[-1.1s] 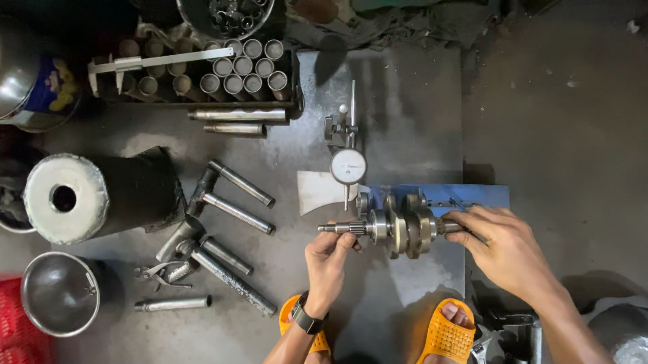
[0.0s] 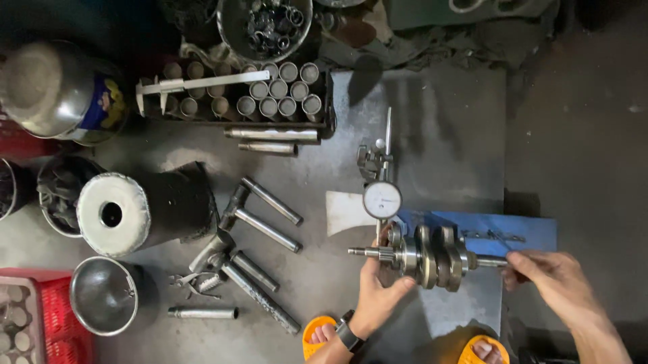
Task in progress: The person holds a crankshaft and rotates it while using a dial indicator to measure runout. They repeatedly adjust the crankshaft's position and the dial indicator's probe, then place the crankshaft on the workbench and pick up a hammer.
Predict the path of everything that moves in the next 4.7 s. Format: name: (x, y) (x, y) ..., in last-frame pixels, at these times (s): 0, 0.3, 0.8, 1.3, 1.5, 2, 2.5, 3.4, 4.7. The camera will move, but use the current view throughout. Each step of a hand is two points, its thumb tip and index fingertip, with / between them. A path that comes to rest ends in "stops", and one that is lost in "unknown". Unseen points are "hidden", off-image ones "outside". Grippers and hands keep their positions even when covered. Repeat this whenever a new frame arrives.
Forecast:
steel crankshaft with connecting rod: (433, 257) (434, 256) (435, 257) (435, 259) (435, 258) (421, 252) (413, 284) (47, 352) (26, 275)
small steel piston pin: (129, 293) (129, 293) (129, 293) (129, 293) (129, 293) (129, 293) (129, 293) (129, 293) (124, 278)
left hand: (414, 281)/(392, 230) (414, 276)/(389, 227) (412, 275)/(393, 228) (413, 278)/(390, 227) (412, 278)/(391, 229) (397, 272)/(381, 234) (355, 302)/(349, 280) (210, 311)/(211, 298) (123, 289)/(116, 284)
right hand: (513, 260)/(505, 266) (510, 267)/(506, 259) (515, 260)/(504, 263) (508, 273)/(508, 255) (505, 277)/(506, 252) (442, 230)/(448, 191) (455, 282)/(450, 272) (86, 308)/(67, 295) (71, 270)/(47, 272)

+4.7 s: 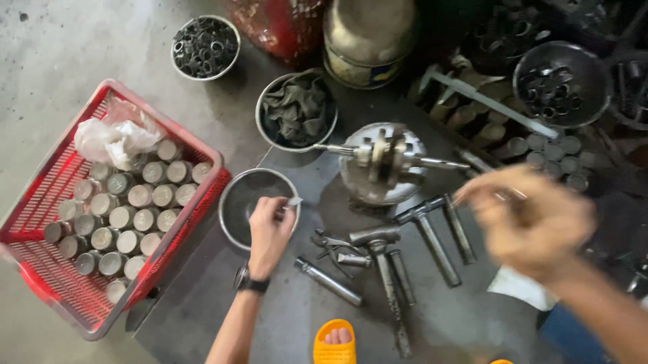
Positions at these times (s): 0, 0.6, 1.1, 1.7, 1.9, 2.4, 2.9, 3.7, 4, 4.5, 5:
steel crankshaft with connecting rod: (385, 157) (407, 158) (402, 150) (393, 151) (393, 153) (397, 152) (402, 147) (403, 145) (402, 143) (402, 145) (409, 157)
small steel piston pin: (293, 202) (464, 141) (424, 124) (418, 119) (414, 122) (413, 109) (418, 103) (420, 105) (423, 104) (411, 101) (418, 127)
left hand: (294, 213)/(291, 203) (403, 146)/(403, 113) (397, 130)/(397, 110) (389, 127)/(388, 113) (390, 128)/(389, 113) (395, 120)/(384, 97) (402, 120)/(402, 114) (403, 123)/(402, 88) (406, 122)/(385, 82) (405, 124)/(392, 90) (413, 150)/(408, 112)
right hand: (469, 188)/(471, 177) (468, 146)/(463, 133) (434, 128)/(433, 116) (417, 124)/(420, 112) (411, 125)/(414, 114) (416, 111)/(417, 100) (418, 130)/(425, 110) (421, 133)/(436, 97) (416, 137)/(424, 109) (413, 137)/(429, 98) (419, 143)/(424, 126)

